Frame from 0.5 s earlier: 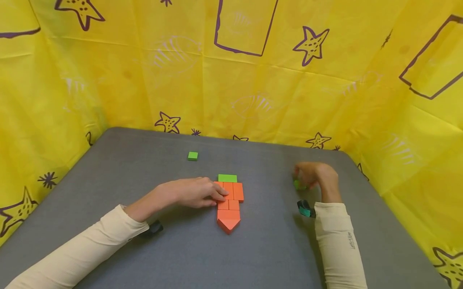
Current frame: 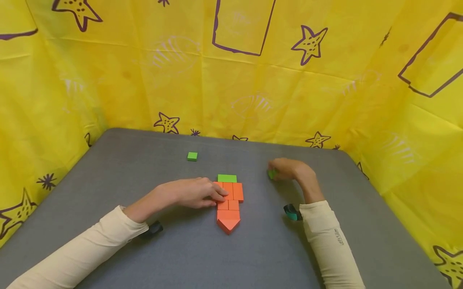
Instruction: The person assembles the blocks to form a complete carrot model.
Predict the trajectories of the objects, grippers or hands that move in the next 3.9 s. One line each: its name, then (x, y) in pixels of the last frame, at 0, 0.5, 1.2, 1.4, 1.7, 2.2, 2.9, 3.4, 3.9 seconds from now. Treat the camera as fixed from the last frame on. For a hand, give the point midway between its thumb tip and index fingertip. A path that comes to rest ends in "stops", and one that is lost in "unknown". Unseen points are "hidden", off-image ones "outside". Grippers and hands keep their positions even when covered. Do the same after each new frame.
small green square block: (272, 173) (240, 172) (238, 173) (238, 172) (240, 175) (238, 174) stops
small green square block: (192, 156) (192, 156) (192, 156) (192, 156) (192, 156) (192, 156) (192, 156) (192, 157) (211, 168)
left hand: (217, 206) (217, 206) (216, 206) (217, 207) (217, 206) (216, 207) (205, 181) (190, 158) (207, 169)
right hand: (273, 178) (237, 176) (234, 177) (235, 177) (238, 179) (239, 190) stops

